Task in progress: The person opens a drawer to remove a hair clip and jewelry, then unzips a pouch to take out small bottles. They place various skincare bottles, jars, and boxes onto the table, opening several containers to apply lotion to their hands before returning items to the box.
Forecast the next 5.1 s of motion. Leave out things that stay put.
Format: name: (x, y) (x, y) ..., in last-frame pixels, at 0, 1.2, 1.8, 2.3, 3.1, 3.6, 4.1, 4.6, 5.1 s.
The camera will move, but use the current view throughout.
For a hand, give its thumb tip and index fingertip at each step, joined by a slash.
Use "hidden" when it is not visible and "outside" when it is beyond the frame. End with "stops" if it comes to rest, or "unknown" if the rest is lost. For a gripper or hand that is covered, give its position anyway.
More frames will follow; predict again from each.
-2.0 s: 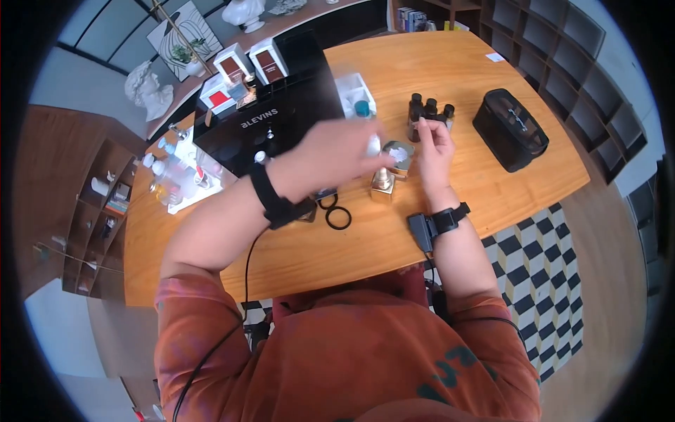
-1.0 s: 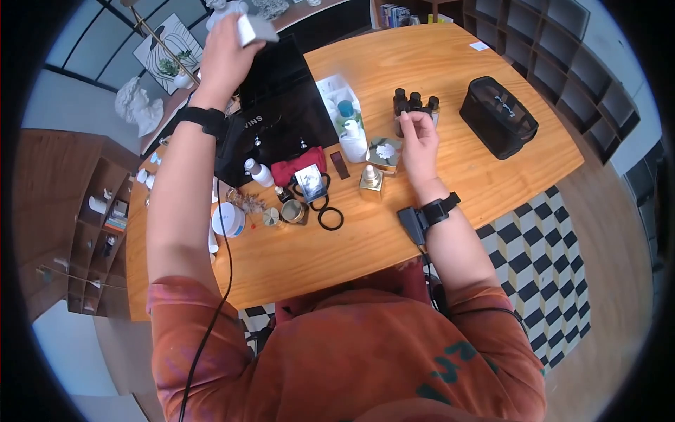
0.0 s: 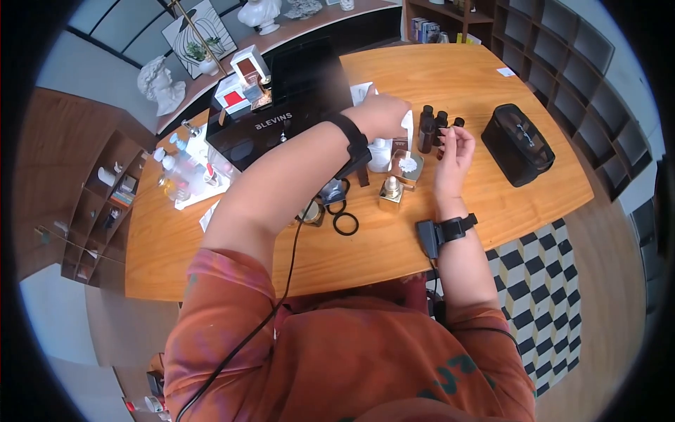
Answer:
white and brown perfume box: (250, 66) (228, 48) (114, 207) (149, 255) (144, 252) stops
small glass and gold perfume bottle: (258, 89) (258, 89) (258, 89) (258, 89) (258, 89) (231, 89) (199, 90) (182, 229) (187, 242)
left hand: (402, 134)/(402, 112) (238, 46)/(214, 35) (121, 197)/(102, 191) (150, 250)/(135, 245) (196, 127)/(184, 97) (272, 98)/(271, 80) (208, 99)/(202, 84) (185, 232)/(179, 228) (179, 198)/(166, 181)

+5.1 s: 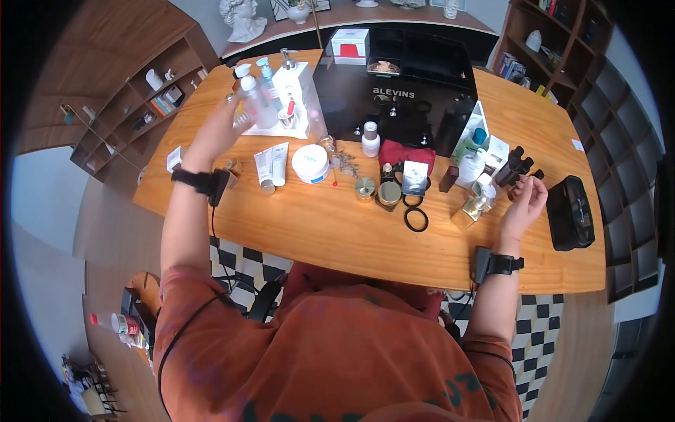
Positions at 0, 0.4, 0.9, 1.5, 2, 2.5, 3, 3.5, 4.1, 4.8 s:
patterned bottle with black cap: (384, 68) (384, 68) (390, 60) (231, 141) (250, 189) (246, 179) stops
white box with red label: (350, 46) (350, 46) (350, 46) (350, 46) (350, 46) (352, 46) (349, 46) (344, 49) (351, 53) (468, 24)
left hand: (251, 123)/(244, 100) (379, 66)/(382, 43) (386, 75)/(384, 53) (240, 150)/(223, 129) (251, 200)/(241, 175) (244, 193)/(239, 171) (241, 191)/(237, 170) (249, 190)/(242, 171) stops
right hand: (529, 180)/(531, 179) (530, 180)/(533, 178) (529, 179)/(531, 177) (539, 182)/(540, 181) (382, 53)/(397, 31) (343, 53)/(360, 29) (340, 56)/(358, 37) (342, 53)/(361, 44) (353, 60)/(368, 45) (461, 33)/(498, 10)

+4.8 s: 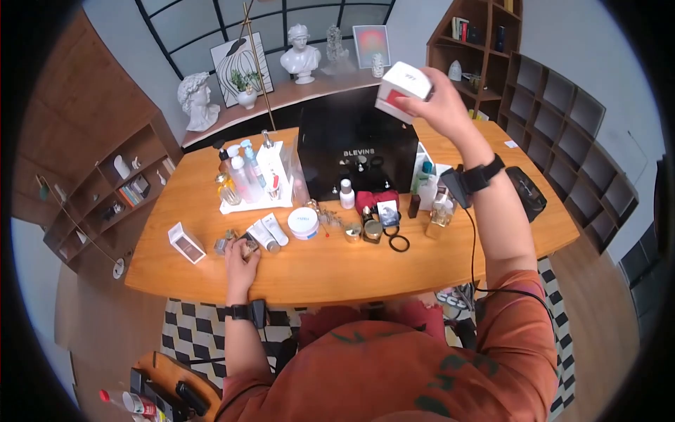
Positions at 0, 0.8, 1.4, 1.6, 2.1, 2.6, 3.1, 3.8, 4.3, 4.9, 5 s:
white box with red label: (403, 92) (506, 212) (487, 225) (488, 225) (482, 228) stops
dark jar with gold lid: (372, 230) (372, 230) (372, 230) (372, 230) (372, 230) (372, 230) (369, 231) (354, 223) (350, 222) stops
left hand: (256, 253)/(244, 242) (256, 251)/(244, 242) (257, 251)/(245, 242) (257, 251)/(245, 242) (279, 227)/(266, 213) (361, 220)/(355, 208) (371, 243)/(362, 209) (358, 231)/(354, 211) (354, 226)/(348, 214) (353, 215)/(348, 208) (352, 213)/(347, 207)
right hand: (400, 100)/(419, 75) (503, 211)/(524, 202) (479, 226)/(504, 213) (480, 225)/(510, 214) (467, 210)/(478, 200) (377, 201)/(380, 200) (367, 219)/(368, 214) (375, 208)/(375, 208) (380, 201)/(384, 198) (427, 184)/(436, 176) (427, 176)/(437, 170)

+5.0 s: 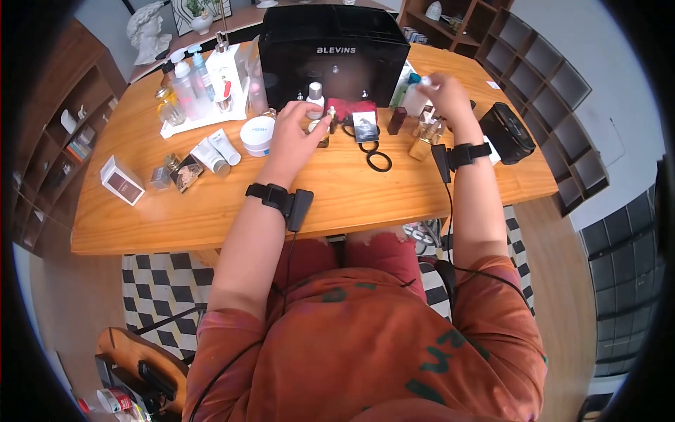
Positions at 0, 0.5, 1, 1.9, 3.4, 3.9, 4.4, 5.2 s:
white lotion bottle: (416, 99) (346, 133) (340, 147) (328, 138) (334, 125) (332, 128) (332, 127) (381, 286)
small white bottle cap: (425, 81) (343, 98) (325, 115) (320, 112) (326, 107) (318, 112) (310, 107) (289, 104)
left hand: (326, 119)/(319, 111) (314, 108)/(322, 98) (323, 113)/(331, 105) (317, 110)/(324, 101) (317, 107)/(322, 93) (328, 115)/(325, 100) (314, 106)/(319, 94) (284, 98)/(291, 93)
right hand: (418, 87)/(428, 83) (340, 100)/(334, 99) (331, 120)/(322, 123) (316, 146)/(317, 144) (318, 136)/(320, 125) (317, 141)/(318, 127) (318, 140)/(319, 125) (318, 263)/(308, 223)

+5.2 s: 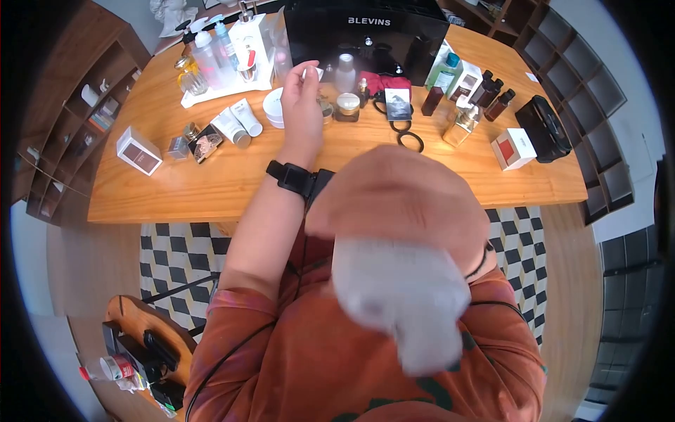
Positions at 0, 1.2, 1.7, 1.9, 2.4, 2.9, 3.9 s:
white lotion bottle: (401, 295) (431, 367) (410, 112) (391, 66) (384, 83) (375, 86) (363, 91)
small white bottle cap: (315, 74) (317, 78) (317, 79) (318, 79) (327, 79) (347, 96) (358, 131)
left hand: (310, 67)/(318, 63) (302, 70)/(324, 67) (303, 71)/(325, 70) (303, 70)/(324, 68) (317, 70)/(331, 69) (354, 98)/(349, 86) (362, 133)/(355, 130)
right hand: (330, 263)/(321, 216) (326, 315)/(319, 293) (342, 142)/(351, 99) (358, 78)/(364, 58) (367, 86)/(376, 77) (366, 98)/(368, 80) (377, 101)/(365, 79)

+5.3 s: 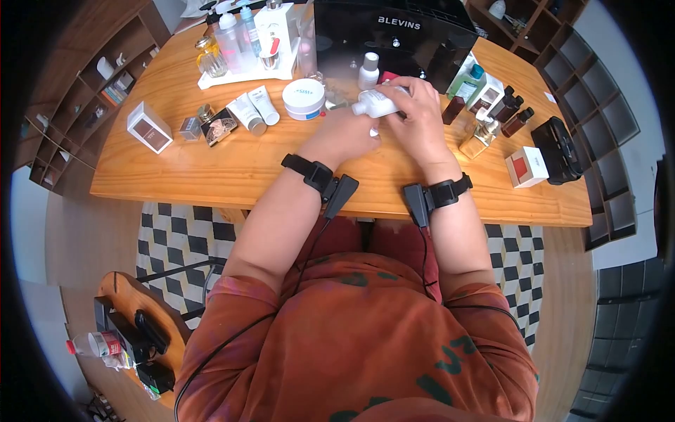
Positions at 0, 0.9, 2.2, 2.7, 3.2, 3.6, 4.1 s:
left hand: (375, 135)/(370, 128) (374, 140)/(367, 135) (376, 138)/(370, 130) (376, 138)/(370, 130) (370, 137)/(379, 123) (375, 135)/(383, 119) (370, 138)/(378, 123)

